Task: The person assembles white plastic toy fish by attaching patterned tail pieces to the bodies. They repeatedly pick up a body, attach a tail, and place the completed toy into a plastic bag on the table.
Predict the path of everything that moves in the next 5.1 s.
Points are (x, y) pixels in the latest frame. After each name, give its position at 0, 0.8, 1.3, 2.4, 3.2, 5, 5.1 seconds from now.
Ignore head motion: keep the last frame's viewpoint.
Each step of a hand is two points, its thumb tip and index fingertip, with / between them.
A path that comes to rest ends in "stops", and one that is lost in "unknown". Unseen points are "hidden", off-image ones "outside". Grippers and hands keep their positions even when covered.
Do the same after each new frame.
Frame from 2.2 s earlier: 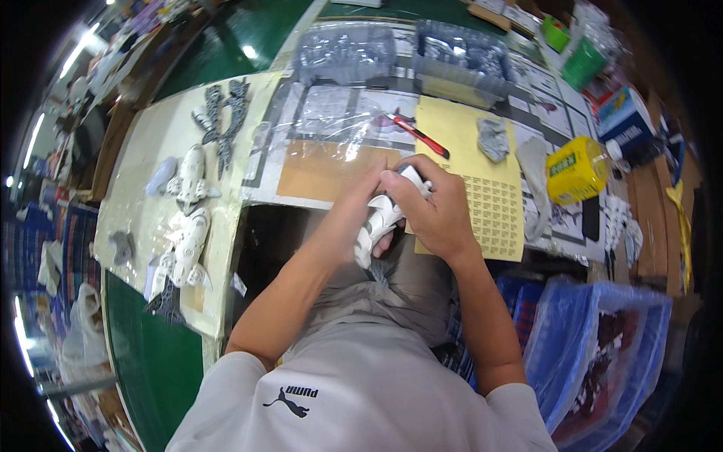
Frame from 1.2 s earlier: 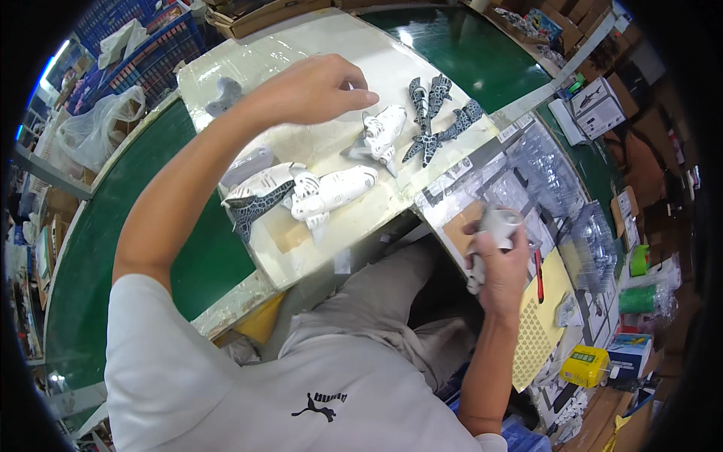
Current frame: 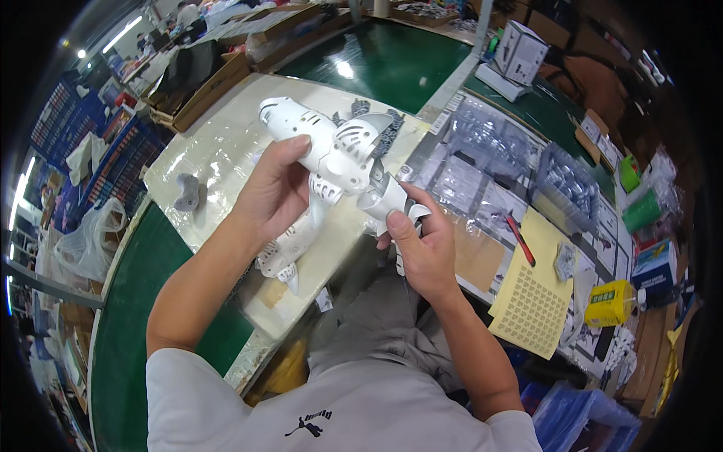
segmented patterned fish tail: (394, 209) (477, 282) (482, 269) (498, 280) (522, 281) (454, 218) (454, 220)
white and patterned toy fish body: (316, 141) (417, 210) (412, 275) (420, 302) (498, 243) (469, 205) (469, 205)
left hand: (301, 137)/(323, 127) (386, 192)/(397, 181) (405, 315)/(419, 252) (443, 327)/(464, 275) (480, 234)/(473, 213) (431, 220)/(442, 202) (428, 219)/(438, 202)
right hand: (386, 213)/(389, 186) (515, 243)/(471, 244) (516, 214)/(462, 238) (498, 296)/(489, 279) (505, 263)/(507, 218) (487, 235)/(494, 223) (487, 232)/(495, 222)

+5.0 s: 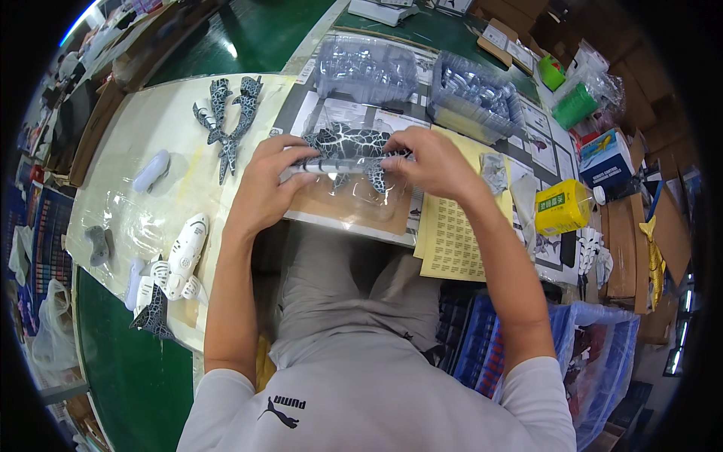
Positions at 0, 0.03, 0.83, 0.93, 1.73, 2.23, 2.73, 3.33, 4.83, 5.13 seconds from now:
segmented patterned fish tail: (339, 166) (341, 168) (361, 168) (359, 168) (346, 166) stops
clear plastic packaging lid: hidden hidden (479, 92) (482, 88) (493, 91) (353, 138) stops
white remote controller: (151, 171) (151, 171) (151, 171) (151, 171) (151, 171) (151, 171) (154, 168) (366, 224) (393, 233) (392, 228)
left hand: (310, 179)/(316, 155) (307, 178)/(313, 155) (368, 195)/(374, 183) (395, 173)/(400, 158) (360, 21)/(354, 16) (331, 104)/(314, 110) (163, 183)/(158, 161) (397, 241)/(375, 192) (390, 265)/(363, 185) (389, 256)/(365, 184)
right hand: (382, 173)/(389, 156) (382, 169)/(391, 155) (467, 108)/(472, 113) (466, 100)/(472, 110) (527, 48)/(514, 65) (385, 98)/(385, 116) (448, 126)/(438, 126) (389, 178)/(379, 175) (437, 230)/(429, 192) (437, 222)/(428, 190)

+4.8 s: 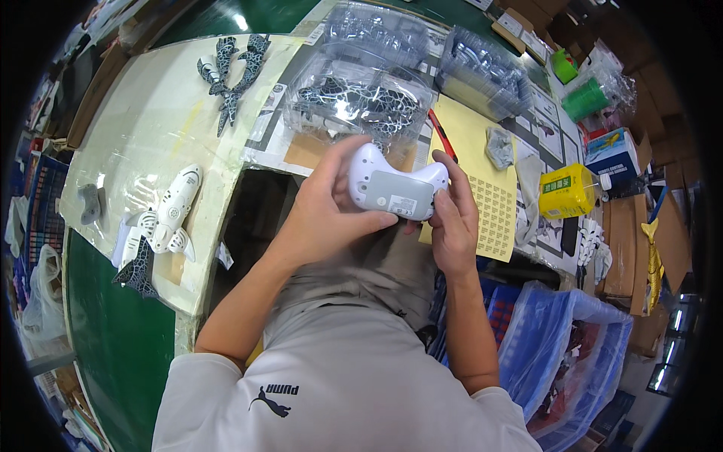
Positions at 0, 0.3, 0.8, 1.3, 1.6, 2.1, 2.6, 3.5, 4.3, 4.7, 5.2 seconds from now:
white remote controller: (395, 186) (394, 181) (397, 180) (403, 188) (451, 224) (519, 220) (517, 220) (505, 208) (502, 203) stops
long gray wiping cloth: (534, 190) (534, 190) (534, 190) (534, 190) (534, 190) (542, 201) (533, 218) (523, 205) (517, 218) (511, 221) (508, 220)
left hand: (389, 222)/(366, 138) (389, 212)/(369, 137) (387, 209)/(372, 136) (404, 219)/(375, 139) (448, 227)/(444, 195) (515, 240)/(512, 197) (507, 245)/(513, 203) (501, 229)/(505, 193) (503, 220)/(504, 189) (499, 220)/(501, 187) (499, 216)/(498, 185)
right hand: (441, 190)/(434, 154) (441, 183)/(433, 153) (445, 181)/(419, 168) (408, 224)/(381, 215) (524, 248)/(525, 248) (540, 252)/(545, 250) (528, 224)/(533, 215) (513, 202)/(511, 198) (519, 191)/(509, 184) (520, 186)/(504, 180) (513, 181)/(502, 178)

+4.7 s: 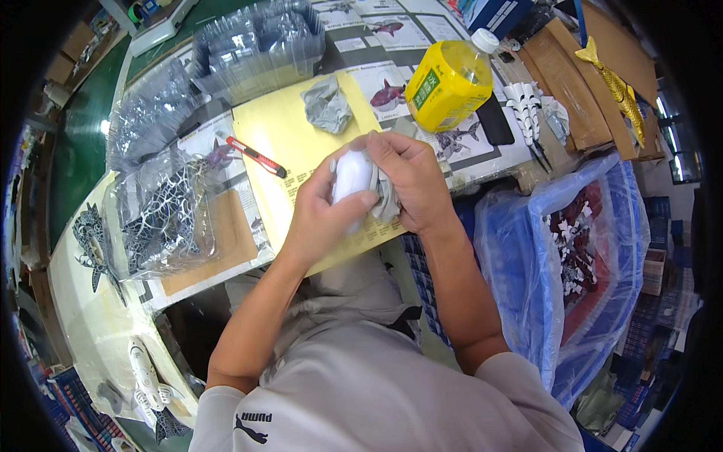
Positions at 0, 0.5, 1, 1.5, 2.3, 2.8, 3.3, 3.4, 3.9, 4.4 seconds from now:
white remote controller: (352, 181) (350, 180) (347, 176) (340, 173) (278, 260) (248, 281) (240, 292) (241, 292) (245, 290) (247, 288)
long gray wiping cloth: (384, 190) (381, 189) (374, 185) (366, 191) (403, 137) stops
red utility knife: (256, 156) (256, 156) (256, 156) (256, 156) (248, 145) (285, 240) (257, 291) (259, 288) (260, 285) (258, 281)
left hand: (371, 196)/(357, 149) (367, 192)/(353, 149) (364, 193)/(351, 147) (355, 189)/(347, 145) (275, 259)/(269, 210) (271, 298)/(238, 236) (272, 318)/(227, 245) (272, 316)/(229, 245) (276, 309)/(233, 246) (276, 305)/(235, 246)
right hand: (365, 141)/(348, 145) (354, 142)/(346, 143) (359, 131)/(355, 141) (352, 130)/(347, 138) (245, 140)/(259, 131) (286, 258)/(273, 229) (267, 305)/(247, 292) (275, 296)/(254, 289) stops

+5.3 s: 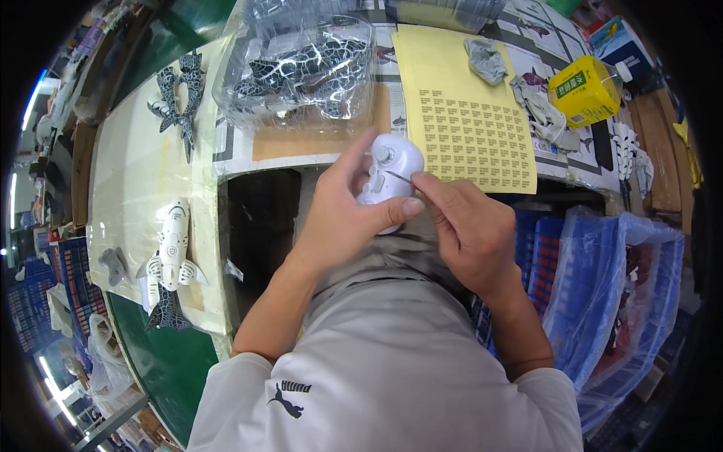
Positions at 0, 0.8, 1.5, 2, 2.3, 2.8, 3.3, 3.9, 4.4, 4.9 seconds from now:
white remote controller: (390, 176) (391, 176) (389, 175) (389, 176) (389, 178) (383, 168) (413, 182) (454, 170) (425, 180) (417, 160)
red utility knife: (416, 184) (413, 182) (411, 181) (412, 174) (487, 119) (453, 80) (462, 91) stops
left hand: (421, 206)/(375, 136) (420, 204)/(376, 137) (418, 202)/(377, 137) (422, 201)/(378, 138) (396, 175)/(393, 144) (348, 140)/(406, 140) (378, 139)/(433, 158) (391, 194)/(402, 125) (401, 196)/(396, 128) (417, 220)/(387, 119)
right hand: (431, 204)/(420, 175) (435, 206)/(418, 179) (435, 204)/(417, 174) (440, 205)/(423, 173) (488, 136)/(491, 113) (465, 78)/(467, 64) (434, 152)/(423, 139) (493, 162)/(468, 118) (459, 195)/(473, 121) (456, 182)/(469, 95)

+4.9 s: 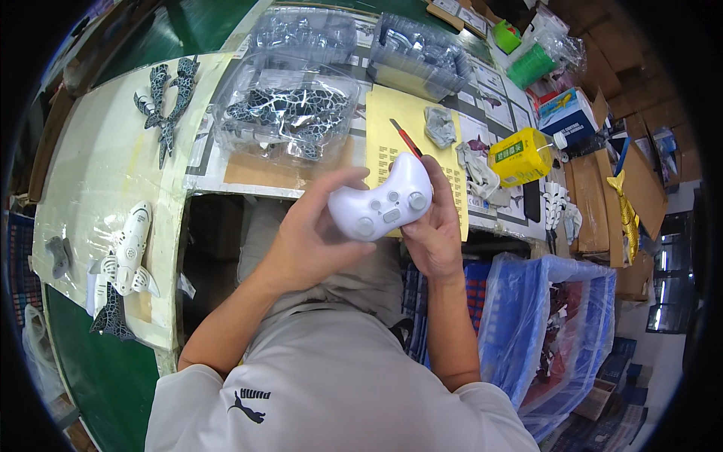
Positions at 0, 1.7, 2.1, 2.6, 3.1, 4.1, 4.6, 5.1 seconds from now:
segmented patterned fish tail: (279, 127) (226, 76) (211, 13) hidden hidden hidden hidden hidden
white and patterned toy fish body: (289, 107) (213, 49) outside hidden hidden hidden hidden hidden
clear plastic packaging tray: (286, 122) (222, 44) (210, 1) outside (128, 5) (128, 5) (128, 5) hidden
clear plastic packaging lid: (287, 103) (215, 18) outside outside outside outside outside hidden
white remote controller: (383, 203) (257, 4) outside outside outside hidden hidden hidden
clear plastic packaging tray: hidden hidden (292, 27) (292, 29) (305, 34) (239, 127) stops
white and patterned toy fish body: (131, 249) (131, 249) (131, 249) (131, 249) (131, 249) (132, 245) (118, 247) (141, 193)
segmented patterned fish tail: (182, 96) (182, 96) (182, 96) (182, 96) (182, 96) (182, 96) (189, 83) (253, 188)
left hand: (369, 254)/(357, 168) (178, 46)/(183, 37) (182, 2)/(173, 11) outside (298, 52)/(270, 26) (141, 264)/(128, 226) (118, 256)/(132, 227) (132, 193)/(156, 161)
right hand: (404, 225)/(423, 156) (321, 13)/(334, 8) (299, 53)/(306, 51) (311, 52)/(311, 51) (323, 36)/(326, 39) (230, 49)/(237, 41) (176, 66)/(201, 38) (252, 124)/(232, 147)

